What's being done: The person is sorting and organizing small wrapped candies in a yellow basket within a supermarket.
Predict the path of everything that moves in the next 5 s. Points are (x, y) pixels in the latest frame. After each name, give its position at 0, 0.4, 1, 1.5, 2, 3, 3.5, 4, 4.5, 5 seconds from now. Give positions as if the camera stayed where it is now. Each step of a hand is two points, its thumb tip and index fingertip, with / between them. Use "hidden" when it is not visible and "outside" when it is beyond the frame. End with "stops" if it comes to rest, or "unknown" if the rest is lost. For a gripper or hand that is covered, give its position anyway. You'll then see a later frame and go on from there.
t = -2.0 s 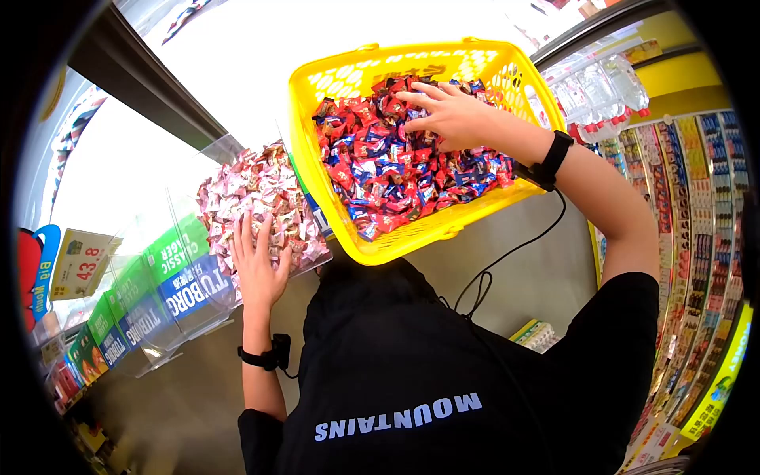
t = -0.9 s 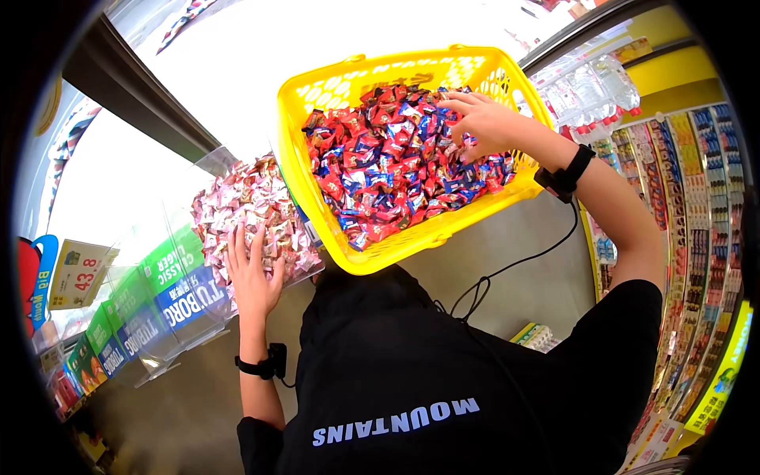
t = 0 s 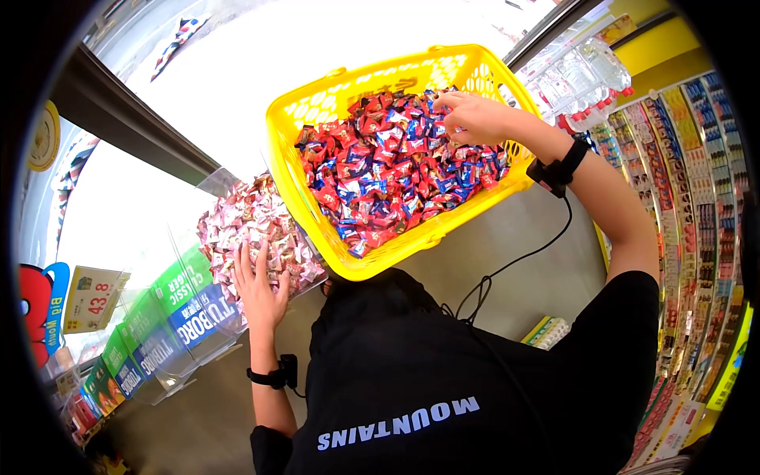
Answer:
pink wrapped candy: (457, 131) (388, 195) (327, 254) (334, 265) hidden hidden hidden hidden hidden hidden
pink and brown wrapped candy: hidden hidden hidden hidden hidden (353, 244) (307, 256) hidden hidden hidden
left hand: (283, 274)/(264, 242) (279, 269)/(265, 244) (325, 257)/(319, 259) (337, 269)/(331, 259) (255, 264)/(254, 259) (320, 274)/(298, 243) (310, 261)/(294, 259) (261, 260)/(251, 259) (282, 251)/(262, 227) (281, 252)/(262, 229)
right hand: (456, 139)/(456, 135) (394, 206)/(402, 189) (333, 261)/(334, 246) (349, 264)/(343, 250) (442, 151)/(439, 137) (367, 243)/(367, 227) (378, 254)/(378, 237) (413, 211)/(414, 199) (406, 183)/(380, 160) (359, 196)/(323, 184)

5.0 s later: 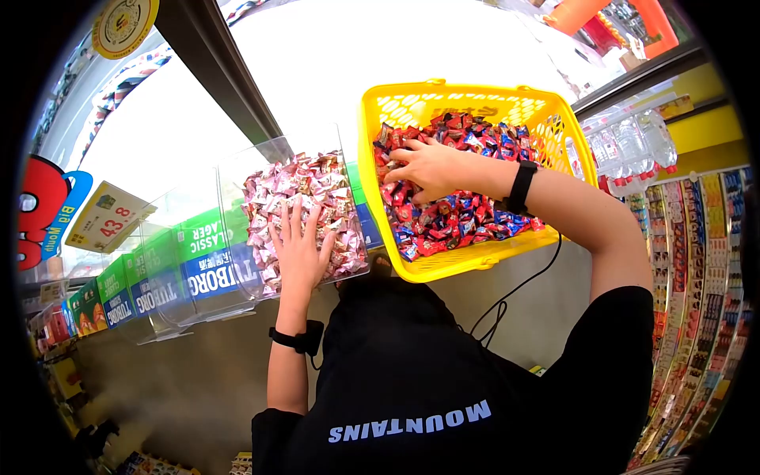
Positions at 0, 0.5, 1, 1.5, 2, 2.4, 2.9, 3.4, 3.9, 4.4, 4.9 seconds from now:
pink and brown wrapped candy: hidden hidden hidden hidden (437, 169) (433, 215) (423, 247) (413, 262) (320, 240) hidden hidden
left hand: (329, 233)/(316, 206) (331, 233)/(317, 206) (331, 233)/(317, 206) (330, 233)/(317, 204) (331, 233)/(317, 205) (338, 242)/(319, 206) (409, 247)/(408, 239) (403, 267)/(398, 256) (323, 243)/(313, 243) (310, 257)/(291, 237) (323, 249)/(313, 229)
right hand: (421, 202)/(390, 181) (480, 229)/(455, 201) (495, 226)/(476, 199) (428, 172)/(420, 167) (439, 175)/(437, 172) (440, 214)/(443, 207) (436, 256)/(442, 240) (425, 270)/(427, 257) (436, 185)/(432, 174) (424, 174)/(419, 168) (426, 168)/(434, 157)

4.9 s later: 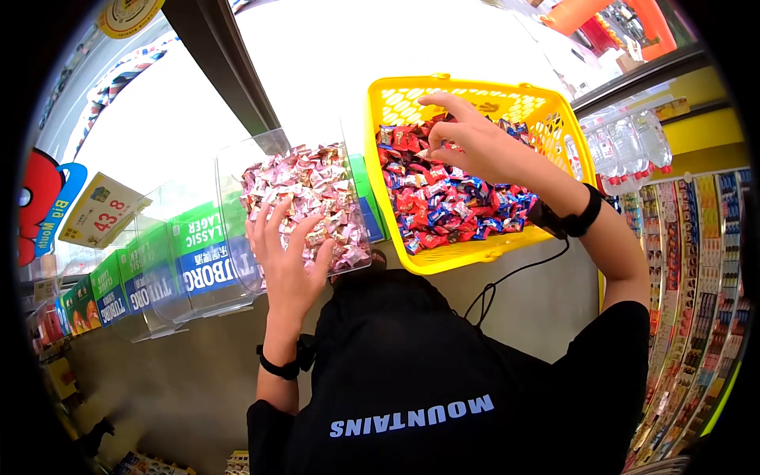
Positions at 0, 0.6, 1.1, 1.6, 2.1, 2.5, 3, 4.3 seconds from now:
pink and brown wrapped candy: (424, 154) (429, 264) (314, 217) hidden hidden hidden hidden hidden
left hand: (325, 242)/(316, 220) (420, 275)/(420, 256) (319, 221)/(308, 222) (313, 234)/(301, 221) (328, 236)/(322, 211) (367, 229)/(372, 199) (550, 165)/(577, 142) (477, 195)/(498, 173)
right hand: (432, 161)/(439, 150) (439, 269)/(446, 252) (476, 209)/(482, 194) (482, 203)/(486, 179) (483, 201)/(484, 178) (482, 212)/(484, 194) (576, 201)/(582, 190) (581, 192)/(587, 176)

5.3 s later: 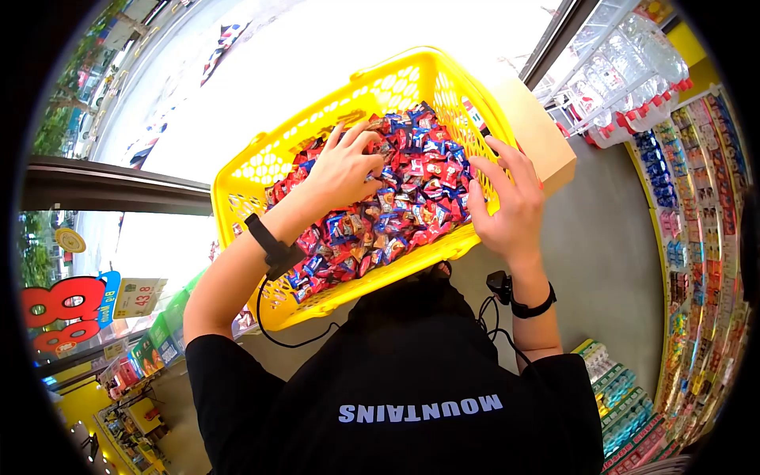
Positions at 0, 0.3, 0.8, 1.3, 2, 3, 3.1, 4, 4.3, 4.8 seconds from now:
pink wrapped candy: hidden hidden (385, 181) (391, 217) (375, 300) (234, 309) hidden hidden hidden hidden
left hand: (374, 183)/(373, 171) (379, 190)/(379, 179) (387, 185)/(381, 182) (373, 224)/(381, 210) (366, 300)/(367, 294) (231, 311)/(227, 312) (229, 316)/(224, 314) (272, 273)/(260, 246) stops
right hand: (476, 183)/(476, 163) (478, 182)/(478, 162) (480, 183)/(482, 165) (453, 204)/(466, 184) (380, 296)/(380, 283) (346, 266)/(337, 256) (348, 263)/(337, 252) (404, 202)/(393, 192) (414, 172)/(411, 168) (417, 193)/(406, 175)

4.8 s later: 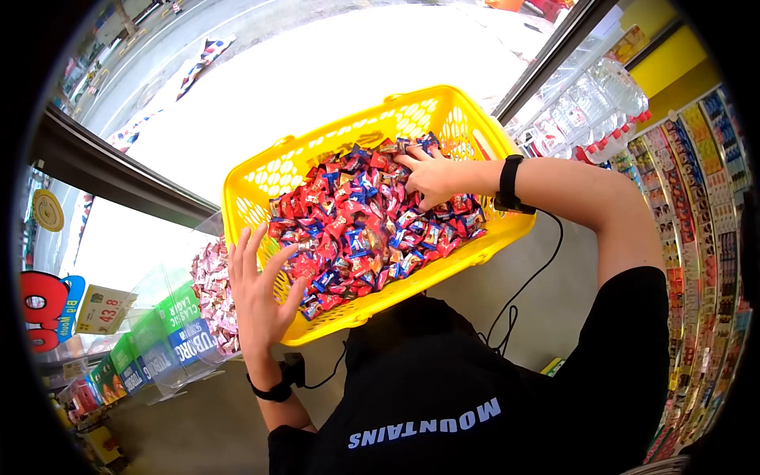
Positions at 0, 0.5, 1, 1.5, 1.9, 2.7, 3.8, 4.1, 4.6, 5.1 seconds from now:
pink wrapped candy: hidden hidden (349, 269) (351, 311) (207, 292) hidden hidden hidden hidden hidden
left hand: (297, 279)/(289, 249) (297, 278)/(290, 253) (297, 279)/(292, 259) (352, 316)/(347, 304) (204, 299)/(202, 304) (210, 294)/(200, 288) (453, 201)/(454, 167) (423, 206)/(424, 179) (413, 233)/(416, 201) (442, 239)/(455, 214)
right hand: (425, 213)/(413, 197) (390, 219)/(381, 209) (356, 277)/(362, 260) (368, 317)/(365, 304) (439, 251)/(440, 237) (488, 202)/(489, 189) (500, 195)/(507, 169) (500, 196)/(507, 170) (511, 192)/(526, 163) (526, 194)/(537, 162)

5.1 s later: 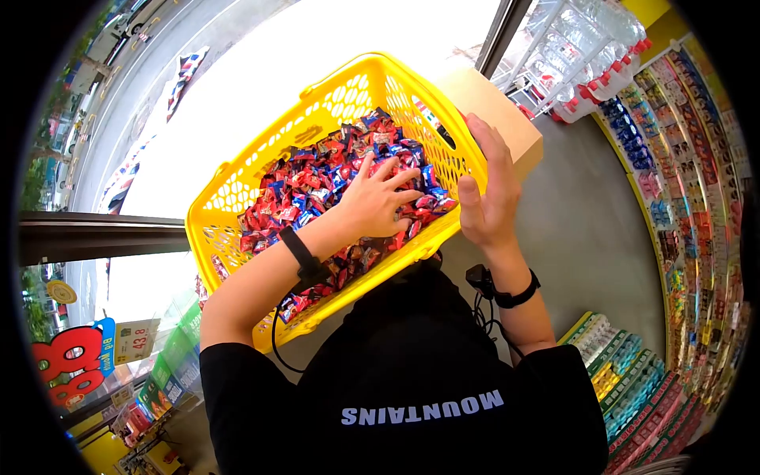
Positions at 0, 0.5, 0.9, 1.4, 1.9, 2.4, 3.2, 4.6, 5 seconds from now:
left hand: (404, 223)/(417, 193) (357, 230)/(362, 202) (345, 235)/(348, 220) (383, 216)/(381, 197) (349, 219)/(360, 189) (357, 225)/(355, 204) (356, 228)/(344, 168) (388, 241)/(388, 188) (364, 261)/(378, 219)

